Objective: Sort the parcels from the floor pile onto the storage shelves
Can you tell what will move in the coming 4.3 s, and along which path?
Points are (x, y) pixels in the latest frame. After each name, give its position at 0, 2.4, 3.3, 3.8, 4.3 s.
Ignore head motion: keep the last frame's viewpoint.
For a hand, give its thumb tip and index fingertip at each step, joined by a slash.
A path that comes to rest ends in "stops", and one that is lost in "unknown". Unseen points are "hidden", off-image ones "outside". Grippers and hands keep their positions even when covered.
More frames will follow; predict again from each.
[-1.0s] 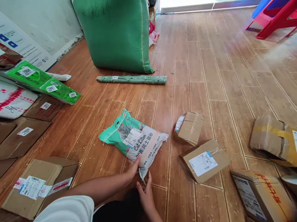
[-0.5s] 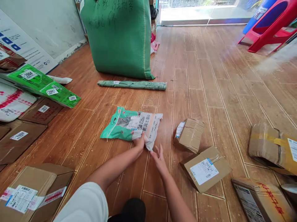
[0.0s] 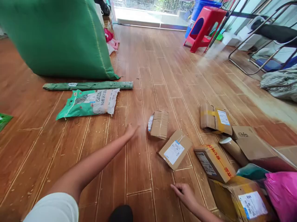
flat cardboard box with white and blue label: (175, 150) (148, 161) (151, 162) (143, 161) (143, 160)
small box with yellow and red printed tape: (214, 163) (214, 163) (176, 164) (183, 166) (175, 166)
right hand: (171, 185)/(176, 195) (180, 169)/(182, 149) (184, 179)/(184, 156) (172, 189)/(176, 163) (191, 191)/(190, 161)

